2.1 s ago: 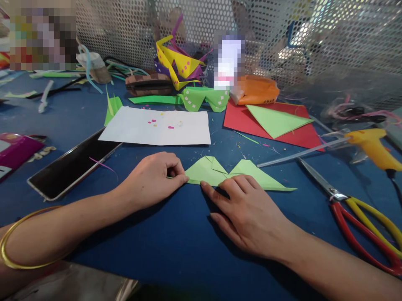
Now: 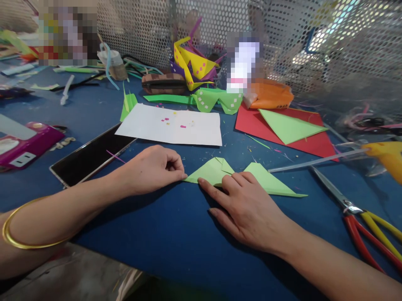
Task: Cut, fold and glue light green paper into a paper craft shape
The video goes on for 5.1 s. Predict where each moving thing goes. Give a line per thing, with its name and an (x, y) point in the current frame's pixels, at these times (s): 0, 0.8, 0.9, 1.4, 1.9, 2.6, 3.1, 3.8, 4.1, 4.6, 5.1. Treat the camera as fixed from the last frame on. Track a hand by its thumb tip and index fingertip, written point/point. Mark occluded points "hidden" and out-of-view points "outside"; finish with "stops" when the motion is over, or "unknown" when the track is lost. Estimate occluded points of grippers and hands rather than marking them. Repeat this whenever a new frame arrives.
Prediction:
left hand: (185, 174)/(179, 179) (193, 201)/(192, 184) (188, 201)/(189, 181) (198, 197)/(194, 185) (209, 190)/(210, 192) (237, 191)/(234, 189) (242, 194)/(236, 194) (240, 194)/(234, 196) (239, 194)/(233, 196) (244, 188)/(237, 193) (240, 185)/(234, 190)
right hand: (211, 211)/(199, 181) (212, 210)/(200, 181) (212, 209)/(201, 181) (226, 207)/(217, 183) (251, 214)/(239, 190) (270, 193)/(261, 190) (262, 199)/(256, 199) (263, 197)/(259, 203) (264, 197)/(258, 202) (265, 192)/(257, 197) (265, 186)/(260, 194)

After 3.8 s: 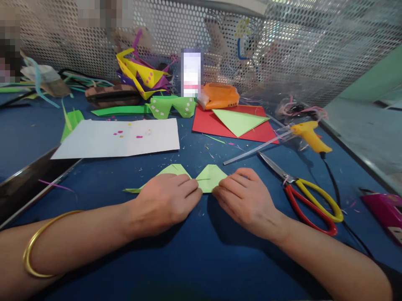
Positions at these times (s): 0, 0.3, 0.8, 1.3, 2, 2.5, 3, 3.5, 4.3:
left hand: (195, 195)/(194, 197) (197, 195)/(194, 198) (198, 188)/(196, 194) (198, 186)/(194, 192) (196, 182)/(189, 190) (200, 190)/(206, 191) (203, 202)/(199, 200) (209, 208)/(219, 190) (207, 206)/(218, 191)
right hand: (216, 191)/(218, 198) (216, 192)/(216, 197) (221, 186)/(217, 193) (219, 181)/(218, 189) (218, 182)/(219, 180) (219, 183)/(218, 179) (229, 183)/(229, 183) (230, 183)/(230, 178) (243, 181)/(242, 177)

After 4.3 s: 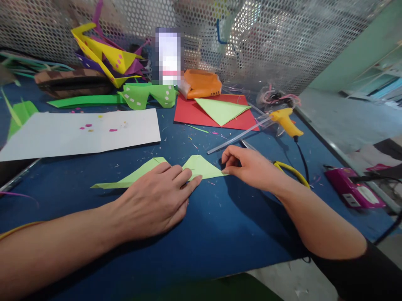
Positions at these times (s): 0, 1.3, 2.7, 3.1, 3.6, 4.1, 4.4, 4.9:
left hand: (190, 196)/(201, 180) (189, 196)/(202, 179) (169, 176)/(165, 185) (163, 178)/(161, 187) (163, 178)/(161, 185) (159, 177)/(155, 186) (159, 177)/(155, 185) (151, 176)/(148, 184)
right hand: (226, 168)/(225, 165) (216, 197)/(208, 177) (196, 205)/(181, 182) (194, 203)/(178, 183) (194, 202)/(174, 183) (194, 197)/(172, 183) (190, 201)/(171, 182) (186, 200)/(167, 185)

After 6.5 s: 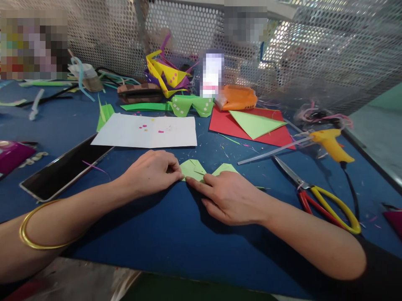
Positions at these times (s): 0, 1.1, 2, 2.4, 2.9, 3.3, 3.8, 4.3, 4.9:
left hand: (182, 173)/(177, 178) (172, 173)/(168, 178) (168, 173)/(163, 178) (168, 173)/(163, 178) (163, 174)/(157, 178) (160, 173)/(154, 178) (166, 189)/(168, 181) (166, 198)/(169, 179) (177, 199)/(175, 188)
right hand: (204, 201)/(189, 180) (202, 197)/(185, 180) (195, 196)/(181, 179) (188, 196)/(178, 179) (190, 197)/(177, 180) (184, 197)/(172, 179) (185, 195)/(170, 177) (201, 197)/(188, 180) (230, 201)/(217, 183)

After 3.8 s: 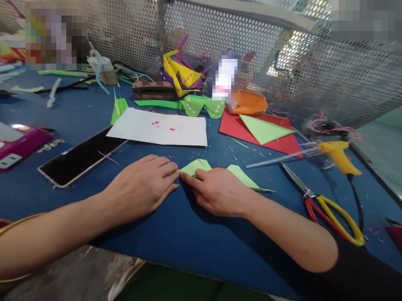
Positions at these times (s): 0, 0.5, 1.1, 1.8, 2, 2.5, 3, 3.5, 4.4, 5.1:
left hand: (177, 184)/(177, 177) (175, 193)/(178, 176) (187, 195)/(184, 185) (167, 184)/(167, 174) (198, 185)/(205, 184) (209, 183)/(207, 185) (209, 182)/(207, 183) (212, 180)/(207, 181) (211, 171)/(202, 177) (209, 170)/(201, 175)
right hand: (193, 192)/(179, 173) (209, 196)/(196, 178) (237, 201)/(224, 183) (267, 199)/(256, 187) (266, 196)/(258, 187) (224, 187)/(224, 189) (223, 181)/(222, 184) (221, 177)/(220, 182) (224, 177)/(222, 180) (226, 177)/(224, 179)

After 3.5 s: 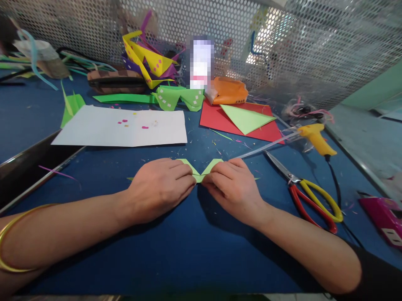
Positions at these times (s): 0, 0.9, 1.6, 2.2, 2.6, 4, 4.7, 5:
left hand: (195, 182)/(191, 184) (194, 172)/(185, 180) (191, 171)/(183, 178) (201, 197)/(197, 185) (200, 205)/(196, 190) (214, 208)/(212, 189) (218, 207)/(224, 184) (219, 206)/(222, 186)
right hand: (205, 178)/(205, 182) (209, 176)/(207, 180) (211, 176)/(209, 178) (213, 175)/(211, 179) (217, 174)/(218, 177) (227, 173)/(227, 176) (233, 173)/(231, 169) (237, 172)/(237, 167)

